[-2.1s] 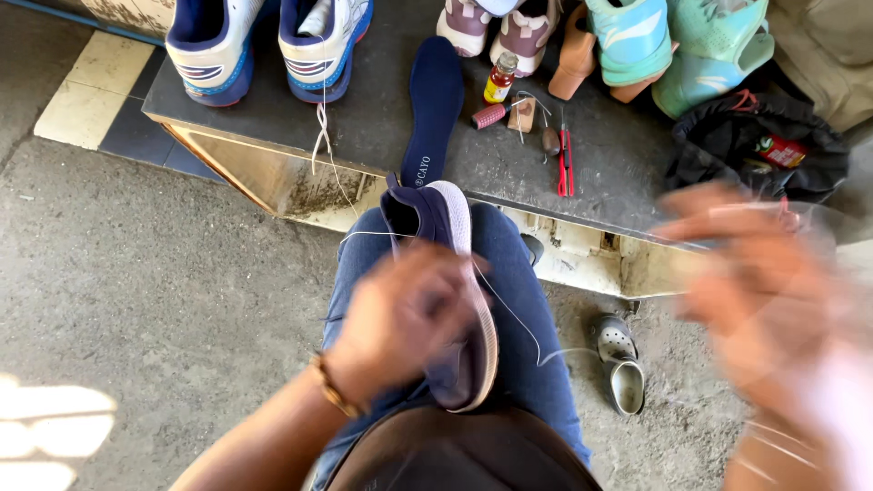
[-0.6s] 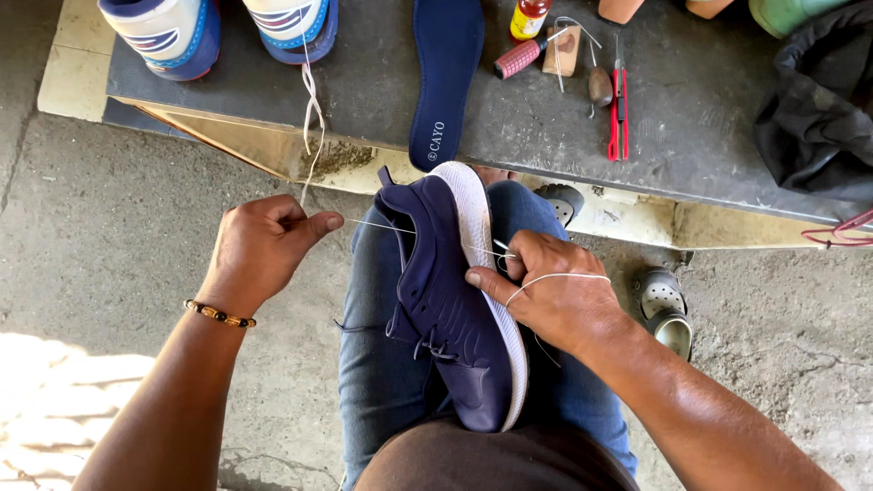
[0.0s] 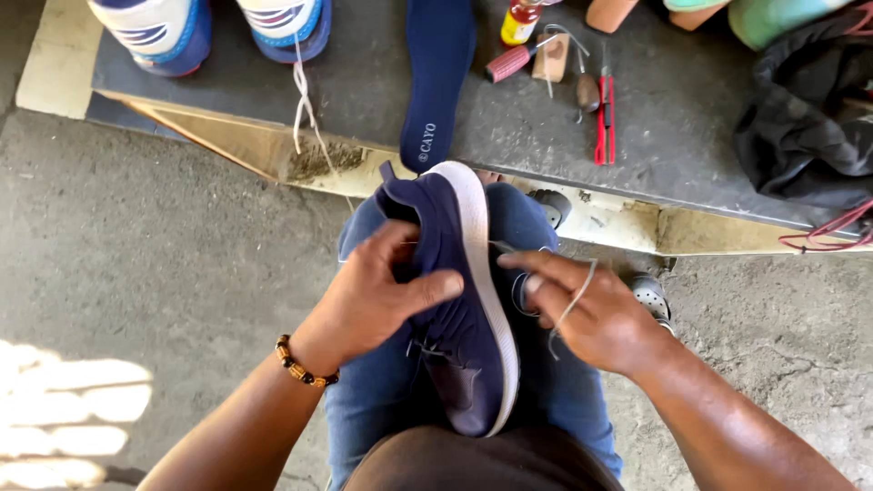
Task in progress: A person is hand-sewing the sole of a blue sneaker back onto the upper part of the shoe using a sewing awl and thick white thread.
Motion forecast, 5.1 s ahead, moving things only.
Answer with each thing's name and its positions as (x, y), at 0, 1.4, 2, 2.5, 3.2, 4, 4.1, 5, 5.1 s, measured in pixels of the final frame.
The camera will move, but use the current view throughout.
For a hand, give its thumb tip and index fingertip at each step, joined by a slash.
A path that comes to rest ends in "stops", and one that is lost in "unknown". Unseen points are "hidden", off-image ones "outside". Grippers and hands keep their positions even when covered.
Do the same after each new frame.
wooden-handled sewing awl: (510, 252) (473, 253) (469, 253) (493, 248) (524, 242) (482, 252) (507, 248) (506, 244) (504, 256)
thick white thread: (521, 284) (515, 267) (496, 255) (519, 267) (538, 285) (523, 308) (520, 298) (368, 234) (367, 240)
left hand: (454, 276)/(434, 245) (438, 286)/(437, 278) (438, 288)/(434, 279) (404, 223)/(414, 219) (371, 242)/(379, 249) (409, 263)/(425, 247) (412, 263)/(423, 256) (248, 215)/(254, 194) (290, 224)/(285, 194)
right hand: (542, 278)/(507, 254) (502, 269)/(484, 266) (481, 273)/(496, 266) (489, 265)/(488, 242) (650, 240)/(654, 230) (474, 261)/(493, 246) (472, 258)/(517, 244) (524, 254)/(506, 239) (521, 260)/(503, 248)

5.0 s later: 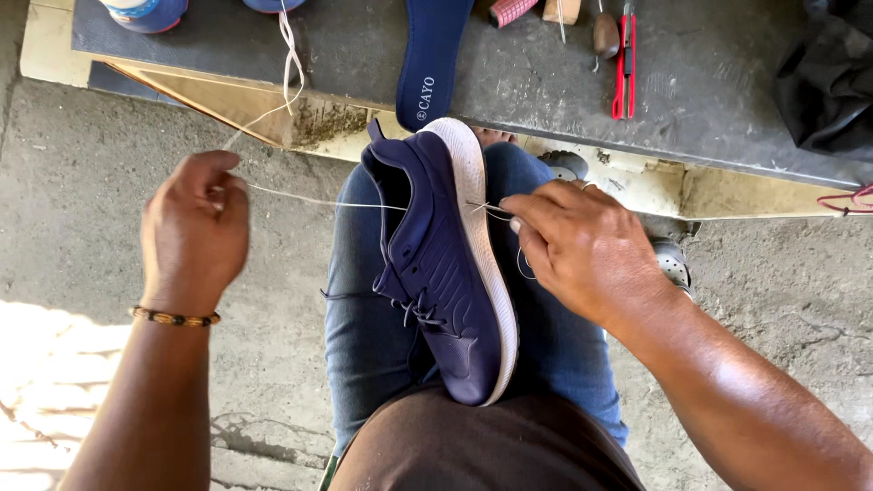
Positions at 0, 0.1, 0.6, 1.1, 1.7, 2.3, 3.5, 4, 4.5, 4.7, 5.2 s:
navy sneaker with white sole: (447, 262) (447, 262) (447, 262) (449, 265) (452, 283) (448, 278) (445, 280) stops
wooden-handled sewing awl: (505, 213) (503, 225) (516, 248) (571, 263) (505, 302) (544, 267) (541, 249) (534, 255) (526, 261) (503, 243) (593, 218)
thick white thread: (357, 205) (356, 211) (389, 217) (515, 252) (522, 253) (507, 259) (495, 237) (559, 223) (539, 238) (392, 209) (509, 199)
left hand: (233, 187)/(239, 165) (276, 196)/(270, 164) (377, 229)/(369, 181) (398, 235)/(402, 201) (415, 268)/(416, 252) (389, 233)/(386, 216) (363, 244)/(356, 243) (376, 245)/(378, 238) (386, 227)/(370, 217) (364, 203)/(328, 215) (411, 196)/(392, 198)
right hand: (523, 223)/(504, 207) (520, 229)/(501, 217) (529, 253)/(515, 239) (563, 256)/(545, 254) (503, 307)/(485, 291) (539, 267)/(525, 258) (556, 261)/(528, 267) (872, 312)/(849, 259) (549, 266)/(536, 279) (461, 266)/(513, 259) (584, 218)/(576, 195)

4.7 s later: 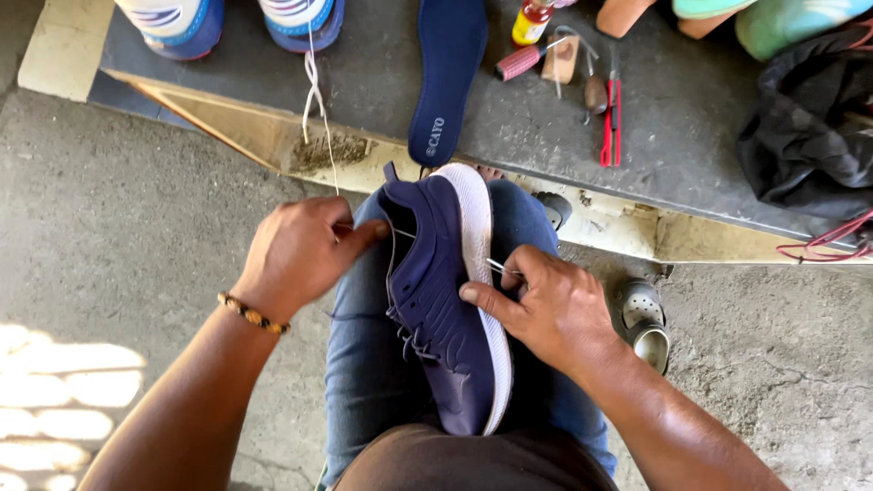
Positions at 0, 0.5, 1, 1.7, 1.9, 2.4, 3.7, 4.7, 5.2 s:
wooden-handled sewing awl: (505, 270) (586, 251) (512, 285) (512, 285) (511, 281) (472, 263) (483, 267) (485, 260) (538, 248)
thick white thread: (404, 233) (514, 229) (522, 247) (522, 247) (522, 247) (522, 247) (365, 242) (351, 208) (501, 231)
left hand: (378, 226)/(341, 236) (428, 221)/(407, 223) (443, 287)/(445, 269) (438, 288)/(444, 274) (439, 288)/(444, 278) (429, 291)/(437, 285) (329, 235)/(348, 241) (399, 256)/(427, 243) (434, 262)/(446, 242)
right hand: (467, 289)/(514, 285) (579, 250)/(571, 229) (512, 296)/(484, 265) (518, 293)/(486, 265) (518, 291)/(486, 265) (499, 278)/(498, 282) (492, 280)/(497, 262) (483, 272)/(494, 259) (487, 274)/(546, 259)

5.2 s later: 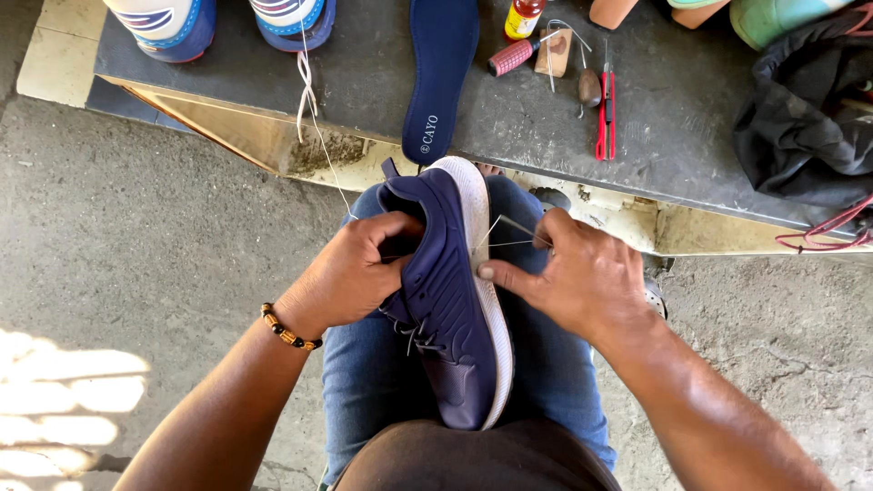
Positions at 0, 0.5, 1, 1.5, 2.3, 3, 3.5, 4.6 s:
wooden-handled sewing awl: (535, 241) (512, 271) (508, 257) (516, 264) (507, 252) (497, 262) (564, 258) (486, 267)
thick white thread: (496, 225) (361, 219) (394, 238) (495, 250) (397, 252) (389, 228) (515, 235) (515, 234)
left hand: (429, 257)/(441, 237) (288, 198)/(294, 183) (375, 235)/(390, 216) (392, 260)/(401, 250) (334, 253)/(327, 287) (371, 219)/(329, 235) (440, 244)/(421, 226) (442, 290)/(440, 280)
right hand: (483, 268)/(543, 252) (514, 279)/(496, 266) (515, 260)/(497, 253) (520, 266)/(505, 262) (499, 270)/(495, 235) (460, 283)/(506, 284) (560, 253)/(534, 241) (519, 288)/(481, 265)

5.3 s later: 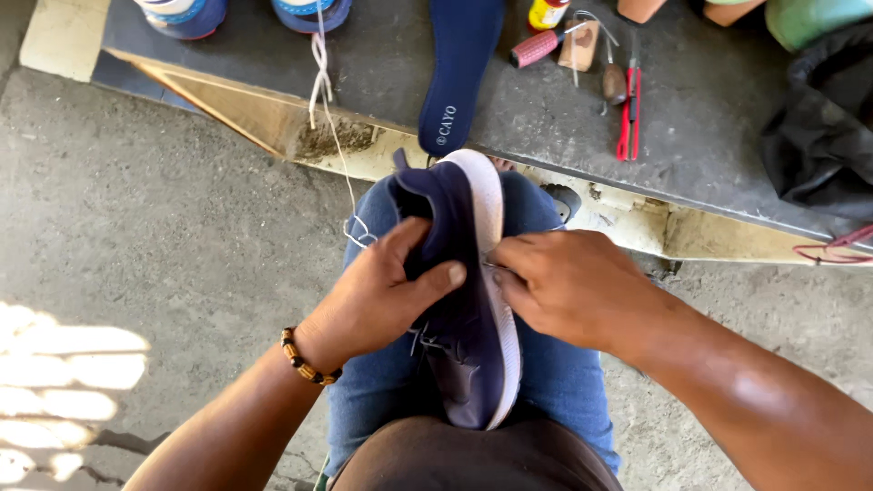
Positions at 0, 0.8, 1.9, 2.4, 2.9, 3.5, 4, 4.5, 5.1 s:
wooden-handled sewing awl: (491, 266) (493, 257) (519, 264) (518, 269) (534, 282) (537, 275) (523, 274) (511, 276) (542, 291)
thick white thread: (360, 232) (553, 228) (388, 226) (394, 241) (527, 237) (527, 235) (523, 234) (519, 234) (531, 238)
left hand: (451, 271)/(444, 250) (411, 250)/(434, 238) (328, 210)/(336, 193) (404, 250)/(407, 220) (406, 259)/(406, 230) (411, 256)/(408, 225) (411, 251)/(402, 220) (401, 245)/(397, 221) (409, 256)/(412, 230)
right hand: (496, 278)/(517, 282) (496, 272)/(508, 258) (525, 278)/(510, 258) (518, 275)/(502, 261) (537, 289)/(527, 282) (536, 283)/(519, 282) (515, 285)/(512, 274) (506, 281)/(506, 267) (543, 306)/(534, 291)

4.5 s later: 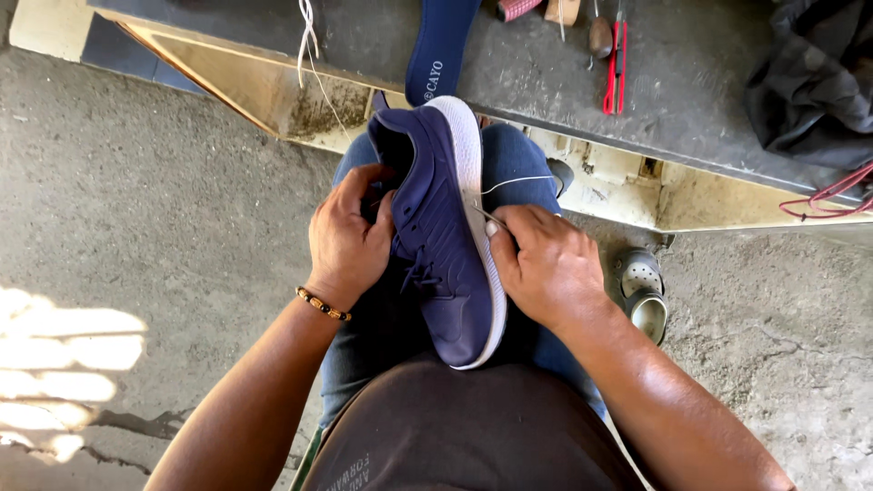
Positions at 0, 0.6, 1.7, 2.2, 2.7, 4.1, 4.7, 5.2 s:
navy sneaker with white sole: (442, 233) (453, 233) (475, 207) (509, 223) (515, 222) (505, 228) stops
wooden-handled sewing awl: (499, 225) (529, 237) (537, 214) (569, 226) (575, 253) (577, 241) (586, 240) (582, 222)
thick white thread: (507, 183) (519, 185) (601, 190) (601, 190) (601, 190) (584, 197) (590, 200) (438, 165)
left hand: (391, 195)/(387, 172) (399, 204)/(402, 179) (427, 194)/(432, 159) (461, 209)/(477, 170) (458, 208)/(475, 173) (459, 203)/(472, 167) (460, 221)/(480, 172) (365, 123)/(359, 82)
right hand: (495, 229)/(495, 217) (530, 250)/(522, 239) (523, 209)/(525, 205) (558, 230)/(560, 216) (552, 256)/(565, 211) (575, 245)/(564, 229) (535, 262)/(578, 233) (583, 227)/(576, 213)

